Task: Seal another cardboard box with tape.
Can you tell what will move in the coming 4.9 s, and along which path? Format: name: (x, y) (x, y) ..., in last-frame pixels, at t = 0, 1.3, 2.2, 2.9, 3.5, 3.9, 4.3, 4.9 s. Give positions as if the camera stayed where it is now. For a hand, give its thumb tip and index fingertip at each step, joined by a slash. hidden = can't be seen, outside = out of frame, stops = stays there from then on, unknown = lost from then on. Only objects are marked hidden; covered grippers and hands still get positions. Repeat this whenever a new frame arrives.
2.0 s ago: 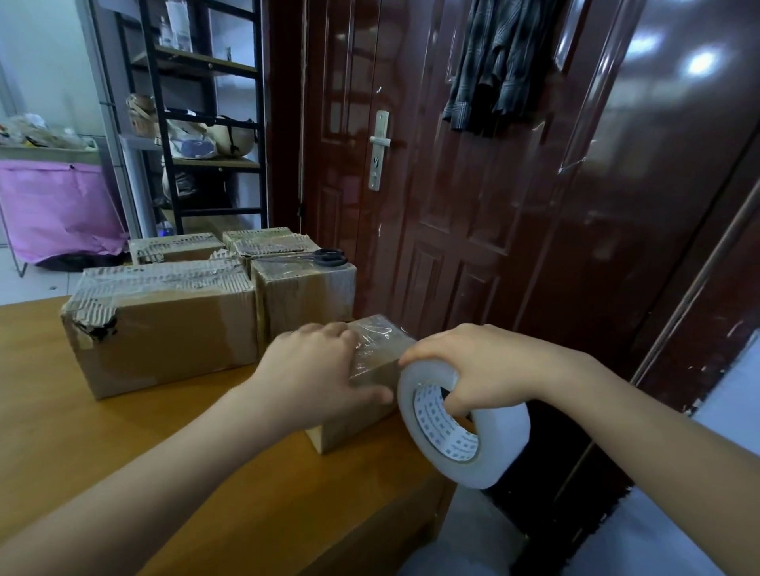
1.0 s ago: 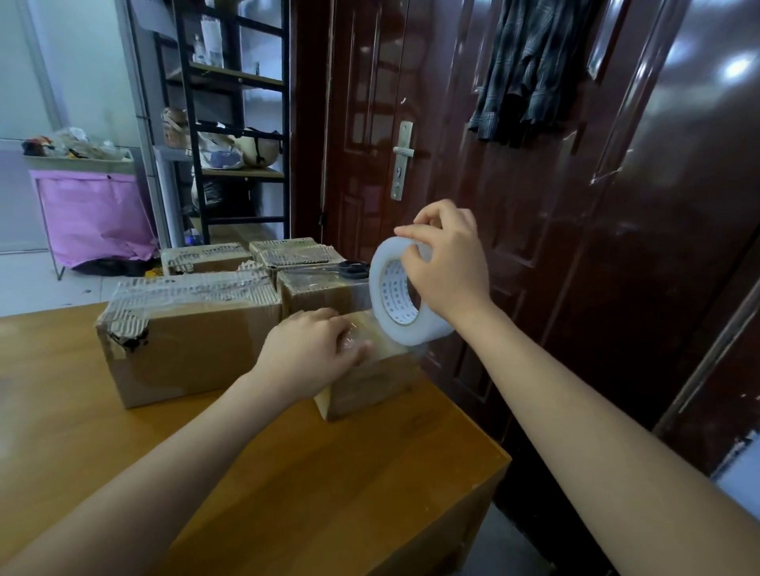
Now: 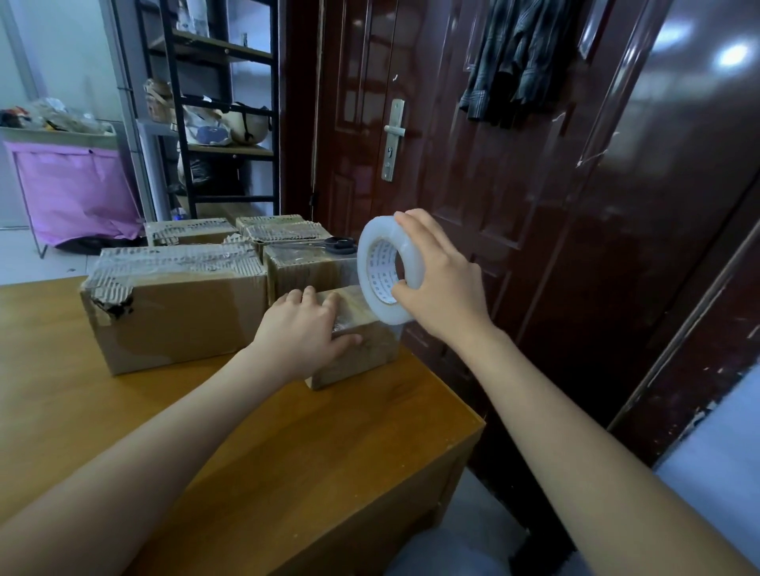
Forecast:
roll of clear tape: (392, 271) (453, 398) (453, 370) (432, 357) (430, 344) (438, 367) stops
small taped cardboard box: (350, 337) (334, 322) (349, 329) (338, 310) (339, 316) (343, 318) (343, 312) (343, 309)
left hand: (362, 331)/(334, 285) (347, 319)/(314, 281) (359, 317)/(345, 326) (377, 325)/(369, 315) (368, 323)/(364, 316) (362, 320)/(362, 315) (390, 306)/(370, 318) (391, 305)/(370, 316)
right hand: (397, 277)/(396, 207) (436, 384)/(388, 324) (439, 360)/(388, 321) (405, 347)/(369, 310) (390, 330)/(401, 308) (404, 344)/(416, 325) (366, 236)/(372, 241) (345, 239)/(350, 230)

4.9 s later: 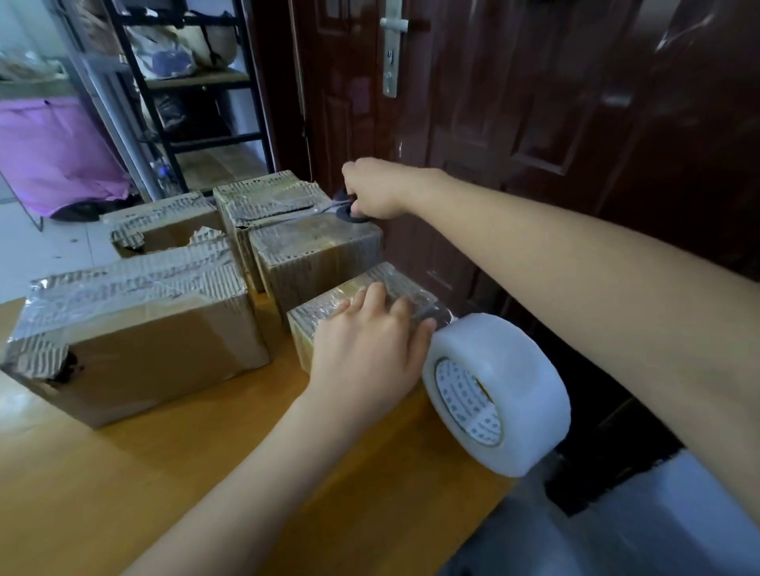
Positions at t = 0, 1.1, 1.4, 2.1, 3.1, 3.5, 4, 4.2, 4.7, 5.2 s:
roll of clear tape: (495, 394) (495, 394) (495, 394) (495, 394) (495, 394) (492, 400) (488, 397) (487, 396) (502, 411) (502, 407)
small taped cardboard box: (362, 321) (369, 315) (366, 314) (362, 318) (363, 320) (360, 324) (366, 353) (364, 351) (370, 347) (359, 338)
black-handled scissors: (338, 207) (479, 271) (530, 294) (534, 289) (331, 221) stops
left hand: (426, 315)/(397, 321) (433, 318)/(400, 311) (433, 318)/(398, 311) (433, 316)/(398, 312) (429, 318)/(399, 317) (432, 323)/(403, 320) (435, 285)/(395, 301) (440, 293)/(406, 299) (431, 296)/(400, 289) (438, 315)/(391, 293)

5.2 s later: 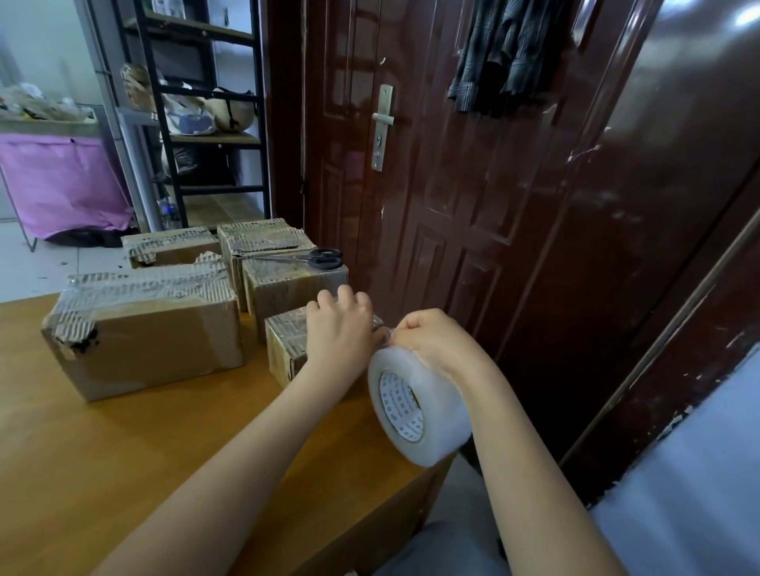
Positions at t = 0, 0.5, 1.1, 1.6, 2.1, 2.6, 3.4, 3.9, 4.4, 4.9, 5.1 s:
roll of clear tape: (419, 404) (420, 405) (419, 410) (408, 413) (413, 412) (375, 436) (366, 448) (358, 460) stops
small taped cardboard box: (318, 348) (327, 349) (323, 348) (323, 348) (326, 346) (317, 334) (333, 337) (337, 336) (343, 335) stops
left hand: (382, 335)/(348, 315) (315, 348)/(304, 310) (309, 367)/(273, 307) (313, 388)/(270, 307) (318, 399)/(264, 310) (313, 387)/(266, 310) (325, 388)/(289, 306) (320, 386)/(312, 314) (314, 385)/(330, 329) (301, 349)/(314, 319) (299, 351)/(308, 321)
right hand: (390, 334)/(391, 347) (392, 340)/(390, 349) (401, 332)/(403, 351) (386, 335)/(384, 353) (391, 335)/(395, 354) (343, 362)/(348, 377) (274, 465)/(261, 439) (360, 328)/(353, 289) (363, 352)/(353, 320) (366, 354)/(353, 322) (365, 349)/(360, 326)

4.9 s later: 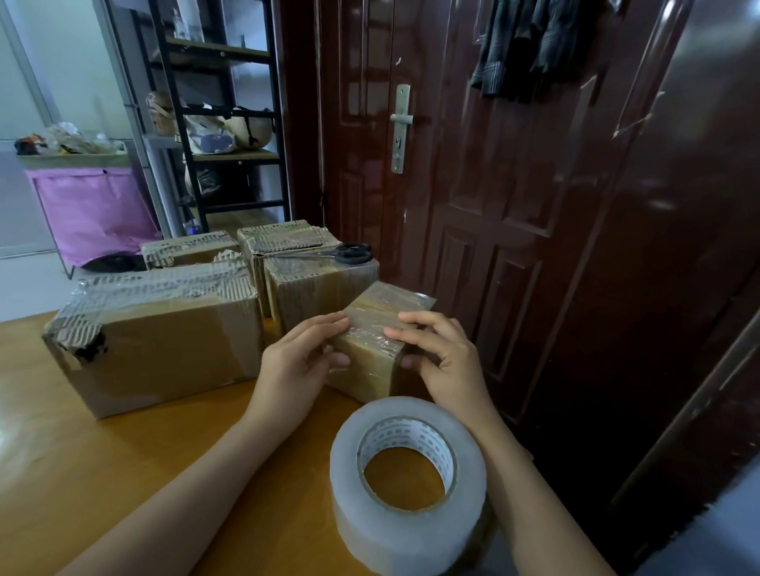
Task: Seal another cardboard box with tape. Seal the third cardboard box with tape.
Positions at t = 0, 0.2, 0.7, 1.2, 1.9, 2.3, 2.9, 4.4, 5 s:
small taped cardboard box: (378, 342) (378, 340) (396, 313) (397, 334) (379, 339) (375, 340) (252, 381) (165, 264) (165, 264)
large cardboard box with torn corner: (157, 336) (157, 336) (157, 336) (157, 336) (157, 336) (158, 337) (16, 233) (160, 302) (179, 331)
left hand: (331, 353)/(345, 317) (330, 355)/(339, 319) (351, 354)/(361, 341) (341, 363)/(370, 342) (169, 242)/(109, 204) (141, 294)/(101, 276) outside (145, 265)/(101, 244) (156, 290)/(123, 290)
right hand: (406, 357)/(390, 319) (406, 350)/(399, 322) (414, 329)/(442, 295) (424, 347)/(444, 307) (423, 354)/(437, 306) (411, 337)/(428, 277) (296, 370)/(267, 333) (333, 215)/(347, 231) (313, 229)/(342, 228)

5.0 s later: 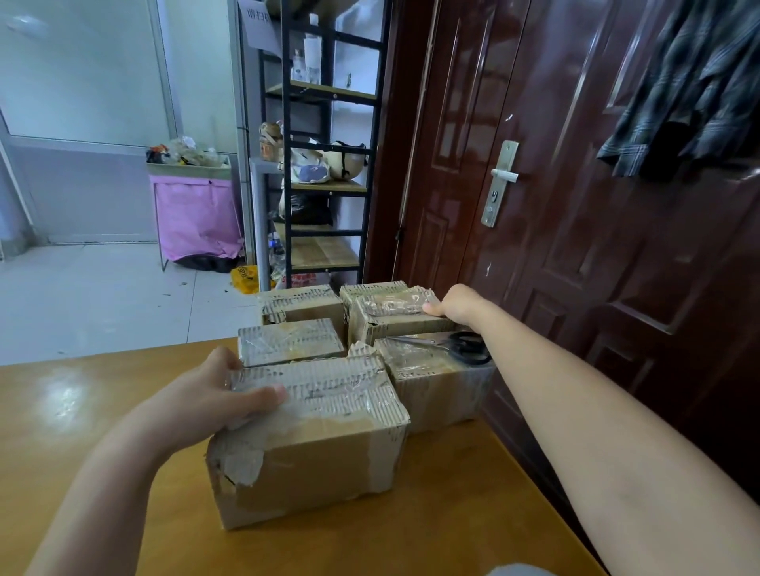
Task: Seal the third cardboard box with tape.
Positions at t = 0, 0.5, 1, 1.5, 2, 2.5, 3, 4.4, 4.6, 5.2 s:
large cardboard box with torn corner: (306, 433) (305, 434) (294, 447) (311, 436) (310, 432) (302, 428) (280, 426) stops
worn cardboard box with small hole: (398, 315) (473, 223) (532, 452) (469, 419) (443, 389) (444, 399) (451, 422) (490, 467) (490, 468) (486, 463)
medium taped cardboard box: (436, 378) (436, 378) (436, 378) (421, 351) (402, 327) (394, 326) (397, 339) stops
left hand: (290, 386)/(253, 367) (303, 378)/(279, 363) (298, 391)/(287, 367) (306, 377)/(291, 358) (304, 372)/(291, 352) (298, 374)/(288, 352) (449, 399)/(432, 362) (506, 482)/(511, 438) (509, 485)/(510, 442) (502, 470)/(513, 438)
right hand: (420, 304)/(445, 302) (515, 217)/(517, 237) (565, 407)/(590, 431) (493, 377)/(527, 396) (464, 351)/(484, 369) (466, 361)/(487, 382) (504, 382)/(487, 383) (565, 472)/(536, 435) (565, 474)/(533, 437) (541, 454)/(528, 432)

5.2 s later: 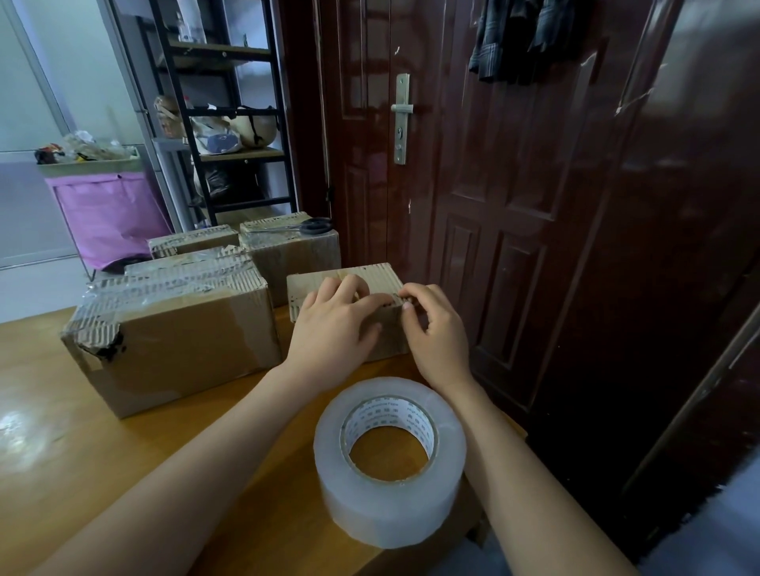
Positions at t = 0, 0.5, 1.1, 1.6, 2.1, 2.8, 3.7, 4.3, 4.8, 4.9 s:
roll of clear tape: (389, 460) (389, 460) (389, 460) (385, 458) (526, 457) (601, 363) (560, 337) (560, 268) (558, 290) (536, 300)
worn cardboard box with small hole: (350, 311) (349, 311) (353, 315) (358, 333) (344, 360) (403, 444) stops
left hand: (376, 323)/(384, 297) (366, 317)/(377, 298) (361, 304)/(349, 258) (372, 339)/(363, 290) (380, 338)/(365, 312) (447, 249)/(459, 324) (392, 199)/(371, 237) (386, 261)/(376, 278) (351, 232)/(345, 241) (331, 238)/(334, 237)
right hand: (406, 302)/(396, 290) (405, 304)/(394, 290) (436, 297)/(412, 277) (398, 531)/(394, 469) (603, 507)/(533, 452) outside/(608, 321) (493, 283)/(540, 296) (595, 275)/(606, 213) (595, 258)/(609, 198) (594, 263)/(582, 209)

